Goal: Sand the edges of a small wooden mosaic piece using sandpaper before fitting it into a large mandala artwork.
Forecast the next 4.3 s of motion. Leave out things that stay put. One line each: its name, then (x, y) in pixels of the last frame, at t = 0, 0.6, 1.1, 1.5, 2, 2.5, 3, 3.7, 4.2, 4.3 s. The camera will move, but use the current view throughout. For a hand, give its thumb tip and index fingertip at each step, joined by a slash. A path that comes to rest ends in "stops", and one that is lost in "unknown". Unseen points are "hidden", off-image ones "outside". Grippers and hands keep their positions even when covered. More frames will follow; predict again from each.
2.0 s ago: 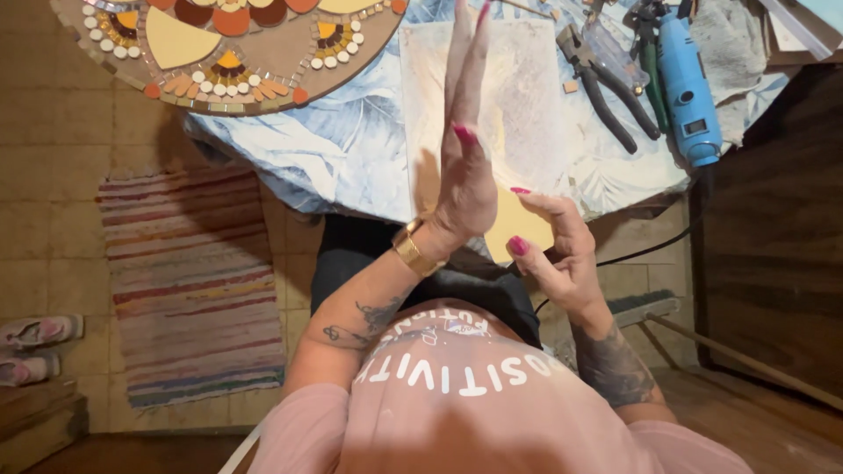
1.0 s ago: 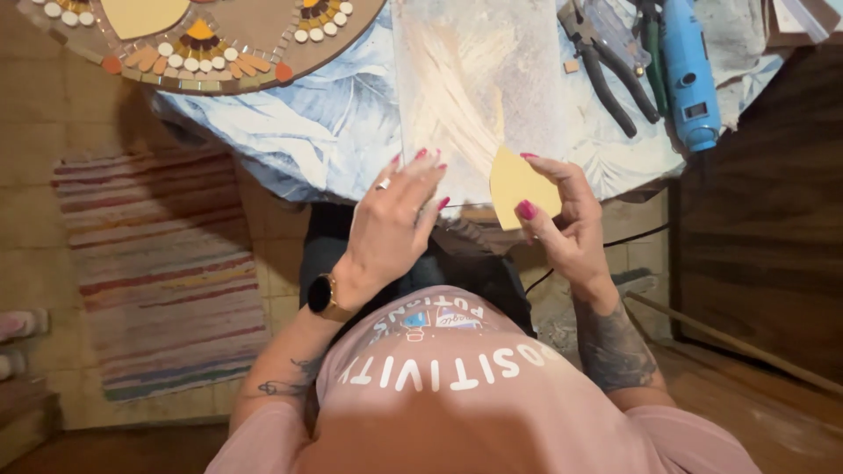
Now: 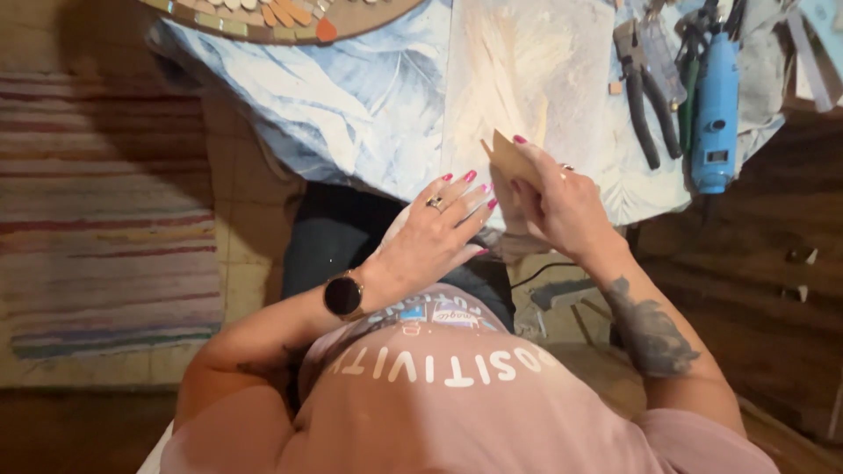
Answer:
yellow fan-shaped mosaic piece: (514, 161) (516, 170) (510, 170) (516, 186) (542, 211) (573, 191) (544, 202) (524, 194) (492, 134) (513, 192)
right hand: (520, 186)/(518, 141) (524, 192)/(522, 148) (517, 189)/(517, 147) (527, 203)/(523, 163) (559, 221)/(550, 191) (577, 208)/(581, 163) (549, 216)/(548, 174) (536, 210)/(525, 173) (498, 158)/(495, 109) (527, 200)/(515, 165)

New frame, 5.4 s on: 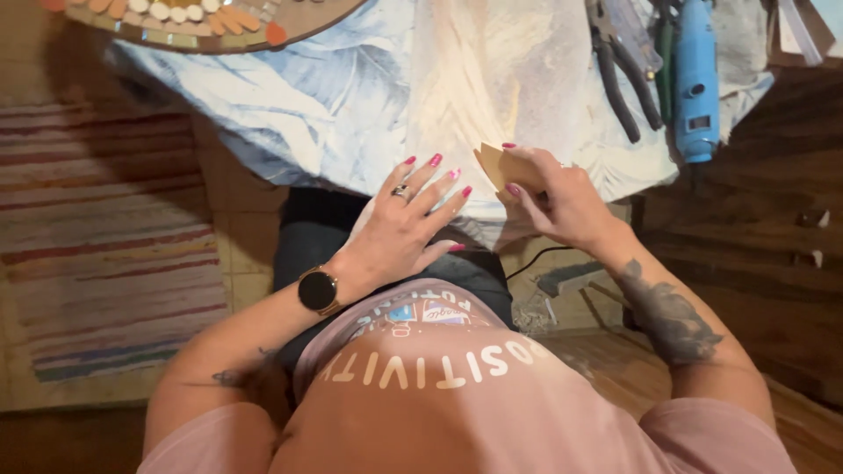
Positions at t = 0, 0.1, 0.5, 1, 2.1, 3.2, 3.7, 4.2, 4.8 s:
yellow fan-shaped mosaic piece: (510, 171) (485, 152) (500, 177) (491, 185) (553, 176) (547, 179) (533, 172) (502, 177) (497, 180)
left hand: (459, 241)/(470, 192) (458, 244)/(469, 194) (455, 243)/(465, 192) (459, 239)/(463, 192) (459, 243)/(468, 193) (577, 265)/(593, 284) (459, 233)/(461, 193) (414, 132)/(519, 111) (394, 149)/(494, 161)
right hand: (511, 186)/(510, 147) (490, 173)/(486, 127) (514, 195)/(500, 156) (510, 193)/(490, 163) (556, 190)/(561, 146) (553, 191)/(566, 150) (547, 186)/(554, 146) (539, 104)/(645, 25) (418, 194)/(431, 94)

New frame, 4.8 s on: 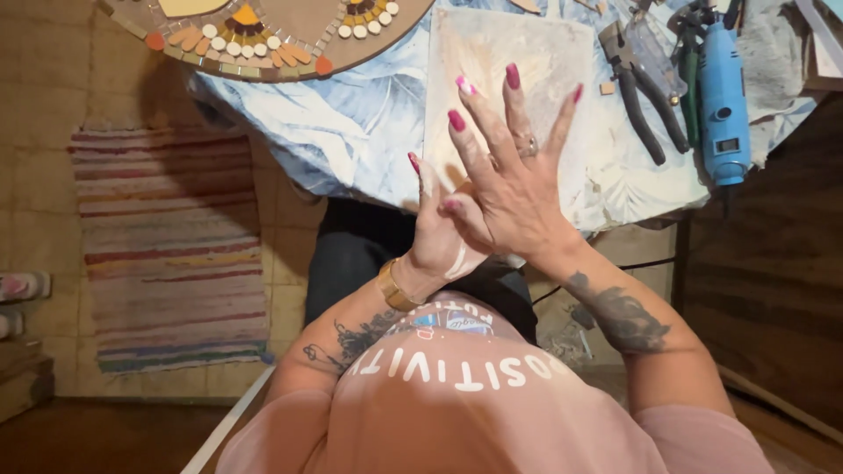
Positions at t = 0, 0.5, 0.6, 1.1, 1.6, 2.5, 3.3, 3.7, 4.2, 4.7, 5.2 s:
yellow fan-shaped mosaic piece: (509, 192) (505, 194) (508, 191) (517, 197) (524, 195) (525, 197) (525, 200) (526, 206) (519, 214) (519, 151) (458, 80)
left hand: (418, 163)/(506, 174) (396, 152)/(519, 139) (401, 152)/(521, 140) (401, 157)/(527, 133) (396, 156)/(523, 139) (407, 156)/(525, 138) (506, 203)/(511, 139) (508, 206)/(519, 153) (484, 171)/(520, 164) (432, 165)/(441, 126) (468, 231)/(467, 187)
right hand: (434, 201)/(447, 114) (578, 152)/(588, 118) (570, 172)/(572, 159) (541, 194)/(533, 194) (551, 195)/(541, 196) (558, 197)/(545, 197) (563, 198)/(553, 187) (568, 199)/(560, 175) (551, 205)/(548, 186) (528, 158)/(547, 116) (470, 94)/(464, 64)

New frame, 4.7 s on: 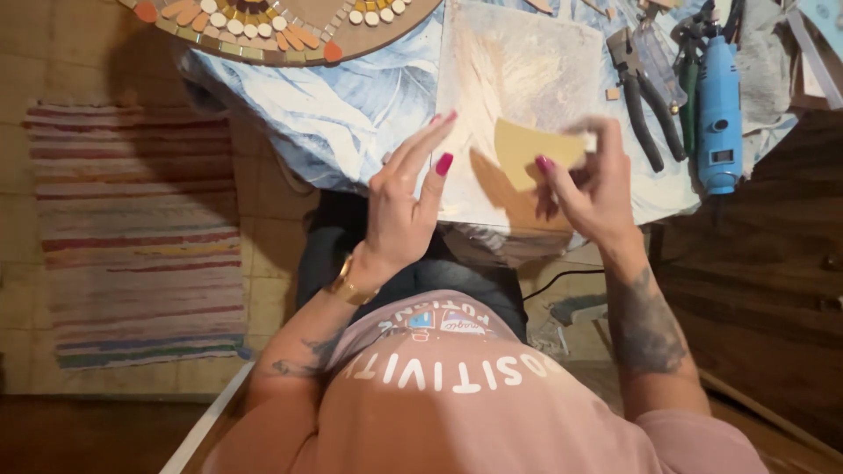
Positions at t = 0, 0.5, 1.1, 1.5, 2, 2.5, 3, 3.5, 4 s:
yellow fan-shaped mosaic piece: (532, 151) (472, 76) (535, 210) (561, 215) (554, 229) (558, 232) (571, 208) (571, 206) (556, 210)
left hand: (450, 163)/(460, 123) (476, 231)/(476, 186) (480, 236)/(484, 180) (521, 245)/(513, 163) (556, 246)/(549, 209) (537, 194)/(535, 229) (557, 242)/(556, 222) (567, 256)/(552, 244) (560, 262)/(553, 248)
right hand: (541, 159)/(563, 118) (483, 91)/(480, 60) (577, 213)/(547, 188) (581, 219)/(576, 184) (573, 230)/(571, 202) (578, 233)/(574, 206) (590, 217)/(599, 181) (587, 217)/(597, 185) (593, 213)/(586, 187)

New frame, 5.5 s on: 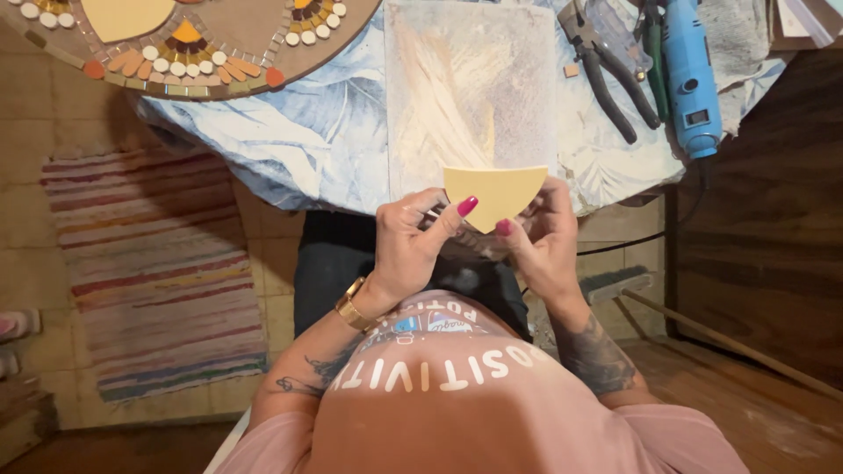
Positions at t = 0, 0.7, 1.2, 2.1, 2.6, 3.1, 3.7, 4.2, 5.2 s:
yellow fan-shaped mosaic piece: (493, 194) (483, 194) (484, 193) (476, 188) (476, 195) (514, 162) (501, 168) (483, 148) (511, 165)
left hand: (471, 200)/(459, 224) (462, 198)/(447, 227) (461, 198)/(441, 223) (454, 191)/(449, 218) (461, 162)/(452, 187) (471, 175)/(464, 189) (467, 192)/(459, 200) (449, 240)/(450, 196) (443, 241)/(448, 190)
right hand: (502, 213)/(518, 187) (537, 172)/(507, 184) (486, 195)/(502, 189) (517, 178)/(516, 161) (501, 204)/(514, 148) (500, 177)/(517, 125) (498, 172)/(524, 129) (475, 164)/(487, 117) (512, 188)/(512, 141)

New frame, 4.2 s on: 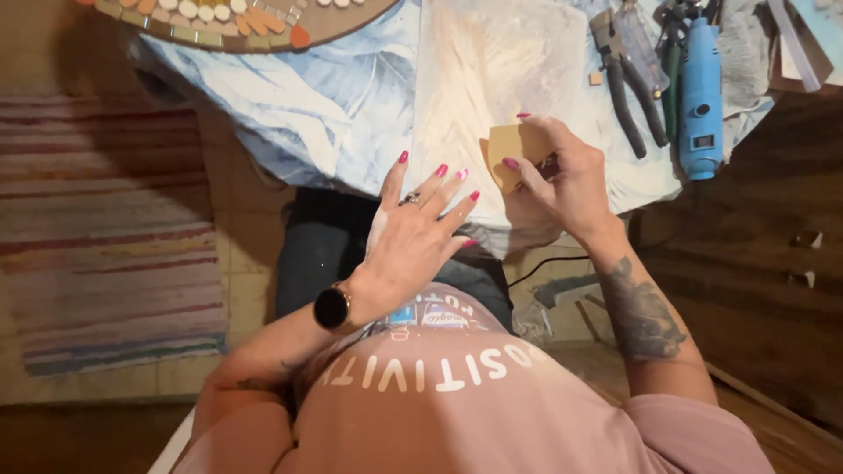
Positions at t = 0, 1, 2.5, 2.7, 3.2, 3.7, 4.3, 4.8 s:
yellow fan-shaped mosaic piece: (516, 153) (539, 173) (578, 193) (572, 170) (532, 172) (483, 126) (449, 46) (481, 143)
left hand: (470, 241)/(477, 196) (463, 241)/(478, 191) (461, 252)/(480, 194) (460, 252)/(478, 192) stops
right hand: (505, 167)/(526, 123) (537, 196)/(543, 150) (600, 204)/(588, 155) (569, 186)/(574, 132) (529, 196)/(535, 148) (493, 149)/(494, 98) (452, 85)/(458, 28) (485, 161)/(489, 117)

